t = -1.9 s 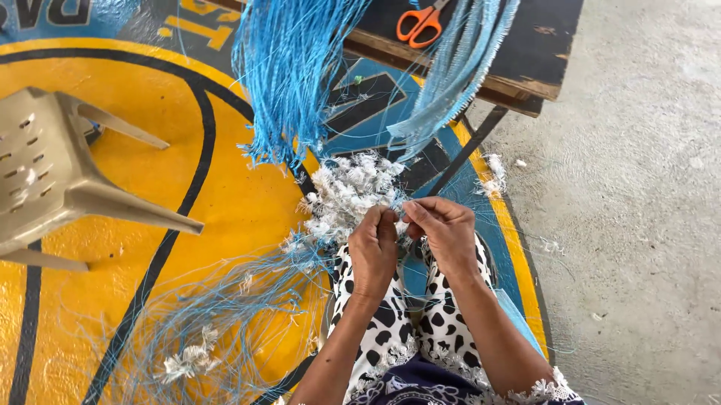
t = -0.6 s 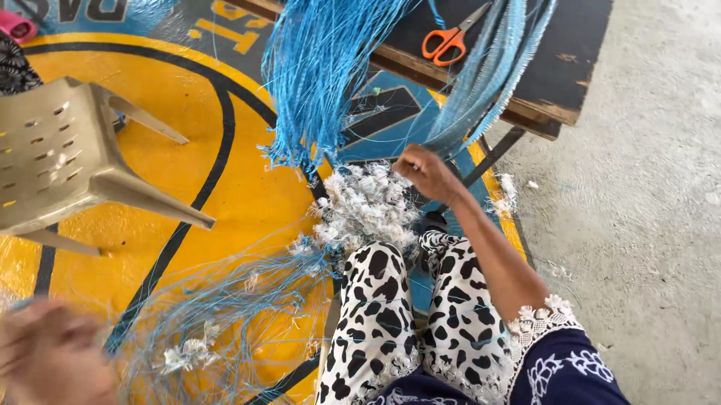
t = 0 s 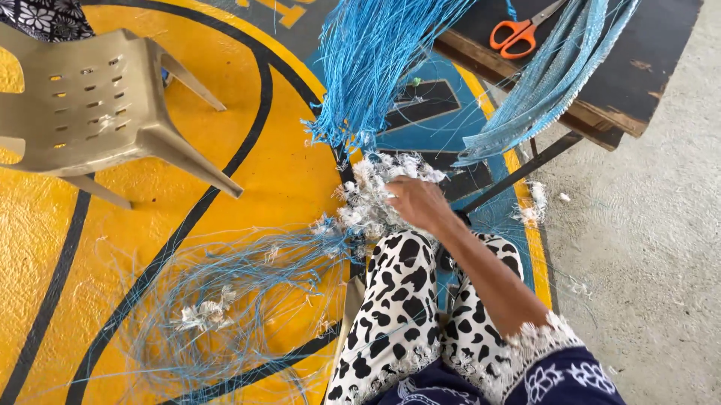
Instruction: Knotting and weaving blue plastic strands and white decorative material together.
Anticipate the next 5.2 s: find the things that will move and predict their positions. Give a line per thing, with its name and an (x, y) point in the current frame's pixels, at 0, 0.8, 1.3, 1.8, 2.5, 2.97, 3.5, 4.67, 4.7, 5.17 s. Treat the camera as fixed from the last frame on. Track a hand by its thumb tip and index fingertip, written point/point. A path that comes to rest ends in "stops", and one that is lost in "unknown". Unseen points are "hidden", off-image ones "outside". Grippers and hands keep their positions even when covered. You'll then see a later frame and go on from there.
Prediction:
thin frayed blue plastic strip: (389, 200) (409, 253) (429, 221) (414, 227) (429, 224) (404, 231) (413, 275) (408, 239) (407, 239) (405, 244)
left hand: (3, 286)/(42, 272) (398, 255)/(400, 259) (404, 226)/(404, 224) (413, 237)/(410, 250) (394, 234)/(394, 235) (400, 242)/(384, 261) (412, 283)/(412, 295) (408, 248)/(406, 252) (408, 251)/(406, 255) (398, 246)/(401, 261)
right hand: (389, 201)/(386, 191) (419, 260)/(416, 265) (454, 244)/(448, 249) (415, 256)/(408, 254) (465, 239)/(459, 245) (405, 258)/(401, 262) (421, 289)/(422, 289) (414, 243)/(409, 242) (410, 243)/(406, 242) (416, 251)/(416, 252)

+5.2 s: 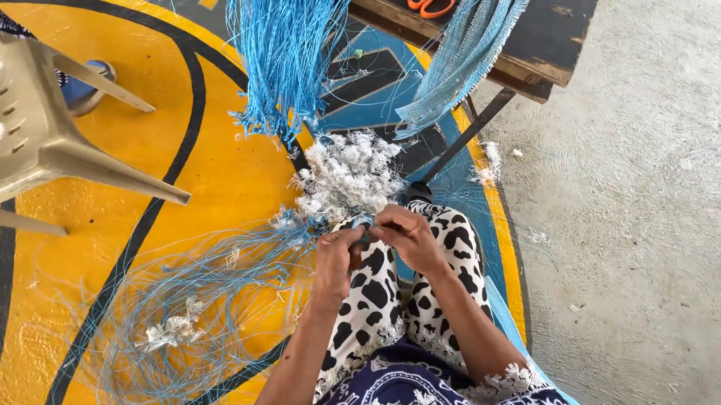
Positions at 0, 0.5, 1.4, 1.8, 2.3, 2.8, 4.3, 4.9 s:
thin frayed blue plastic strip: (363, 226) (381, 233) hidden hidden (384, 249) (357, 260) hidden hidden
left hand: (358, 229)/(362, 244) (388, 247)/(376, 253) unknown
right hand: (374, 232)/(374, 232) (394, 232)/(390, 233) (373, 253)/(364, 221) (369, 304)/(366, 290) (406, 255)/(410, 264) (376, 265)/(377, 263) (322, 203)/(322, 169) (363, 193)/(357, 190)

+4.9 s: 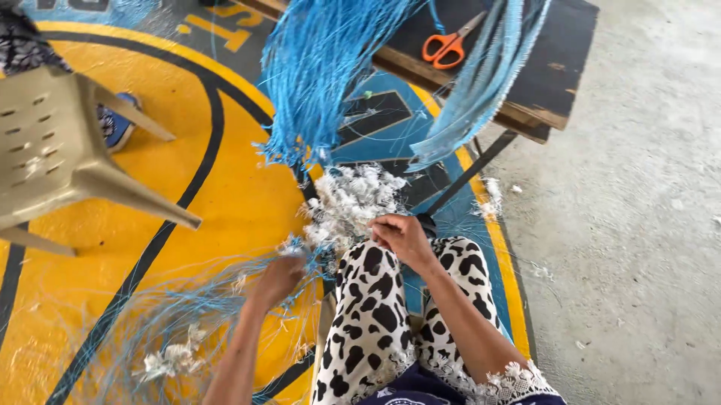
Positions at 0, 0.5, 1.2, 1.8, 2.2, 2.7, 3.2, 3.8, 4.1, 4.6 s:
blue woven strip with white fringe: (525, 47) (517, 50) (569, 112) (574, 120) (545, 119) (546, 118) (527, 152) (633, 195) (658, 214) (431, 220)
left hand: (302, 272)/(298, 269) (409, 161)/(407, 145) (513, 216)/(498, 215) (500, 220)/(497, 220) (433, 175)/(410, 198) (445, 203)/(439, 199) (492, 185)/(499, 202) (576, 280)/(577, 283) outside (274, 112)/(288, 115)
right hand: (375, 230)/(368, 227) (449, 204)/(440, 207) (527, 197)/(525, 199) (505, 222)/(497, 223) (553, 212)/(547, 214) (479, 186)/(468, 202) (451, 268)/(445, 284) (649, 160)/(615, 165) (669, 310)/(626, 311) (592, 341)/(580, 358)

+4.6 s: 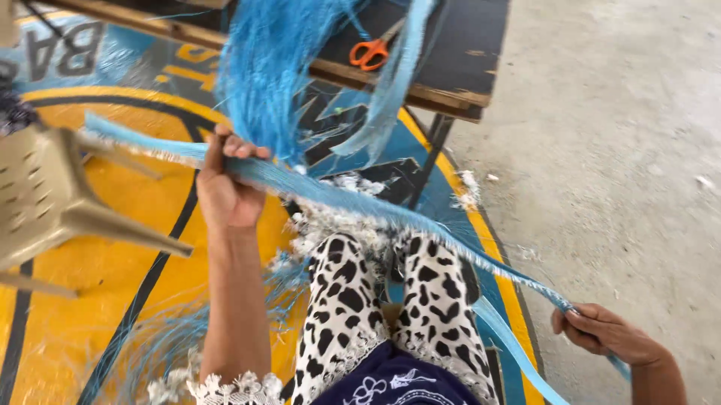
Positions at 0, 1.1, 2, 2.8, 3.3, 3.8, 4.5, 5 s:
blue woven strip with white fringe: (366, 206) (401, 210) (368, 245) (384, 239) (392, 222) (399, 238) (396, 230) (384, 230)
left hand: (212, 131)/(224, 132) (282, 229)/(285, 226) (353, 238)/(362, 226) (367, 223)/(367, 217) (374, 231)/(379, 225) (398, 264)/(398, 249) (396, 243)/(391, 237) (387, 237)/(384, 237)
right hand: (566, 307)/(558, 326) (497, 227)/(499, 220) (391, 267)/(381, 242) (402, 233)/(397, 218) (409, 241)/(406, 232) (393, 249)/(395, 234) (400, 237)/(401, 234) (404, 231)/(400, 233)

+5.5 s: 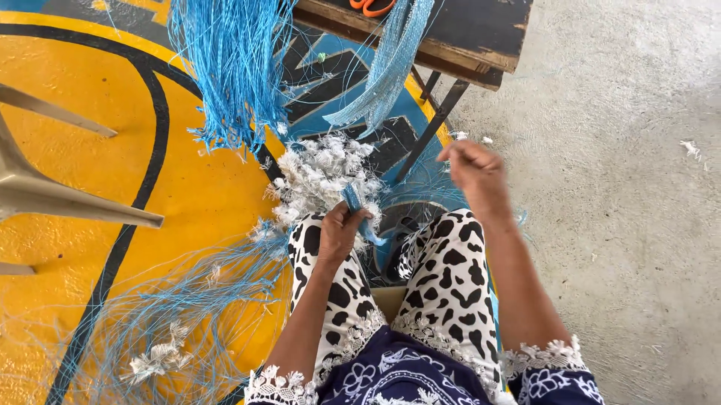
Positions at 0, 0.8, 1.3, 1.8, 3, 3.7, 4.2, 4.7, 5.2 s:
blue woven strip with white fringe: (359, 214) (368, 207) (363, 207) (362, 210) (370, 211) (363, 210) (357, 208) (360, 210) (369, 227)
left hand: (364, 211)/(365, 214) (375, 216)/(363, 229) (373, 213)/(374, 218) (371, 212)/(372, 212) (378, 218)/(380, 221) (370, 212)/(372, 213) (364, 209)/(363, 221) (369, 214)/(372, 223) (391, 232)/(395, 207)
right hand: (452, 151)/(442, 160) (373, 215)/(376, 208) (396, 196)/(393, 206) (467, 134)/(451, 149) (394, 196)/(392, 207) (413, 183)/(410, 205) (533, 156)/(509, 165) (501, 137)/(485, 162) (514, 87)/(501, 108)

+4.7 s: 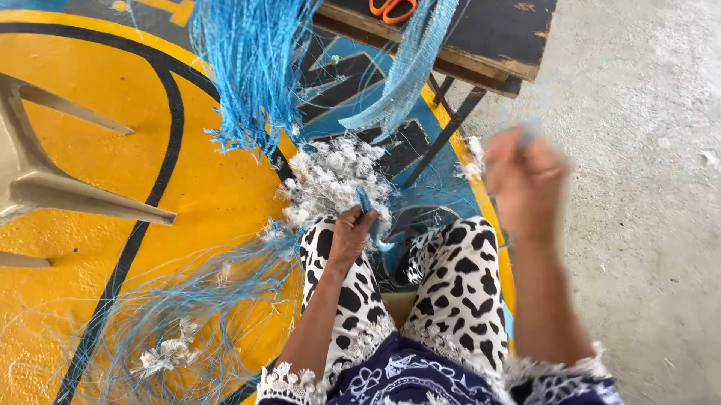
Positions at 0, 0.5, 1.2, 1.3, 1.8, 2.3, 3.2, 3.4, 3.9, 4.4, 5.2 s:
blue woven strip with white fringe: (367, 208) (376, 224) (391, 232) (393, 228) (360, 225) (355, 219) (360, 206) (360, 205) (363, 209) (360, 210) (366, 209)
left hand: (376, 212)/(379, 221) (398, 230)/(402, 205) (409, 240)/(396, 254) (404, 243)/(401, 251) (365, 202)/(372, 191) (365, 200)/(376, 195) (367, 209)/(375, 211) (367, 209)/(375, 212) (369, 208)/(378, 209) (367, 205)/(372, 203) (375, 209)/(378, 209)
right hand: (513, 135)/(495, 161) (526, 86)/(513, 106) (454, 199)/(467, 193) (406, 240)/(411, 217) (572, 98)/(573, 118) (391, 230)/(386, 215) (405, 192)/(398, 203) (405, 190)/(397, 199) (413, 179)/(422, 199) (590, 74)/(541, 112) (625, 132)/(602, 128)

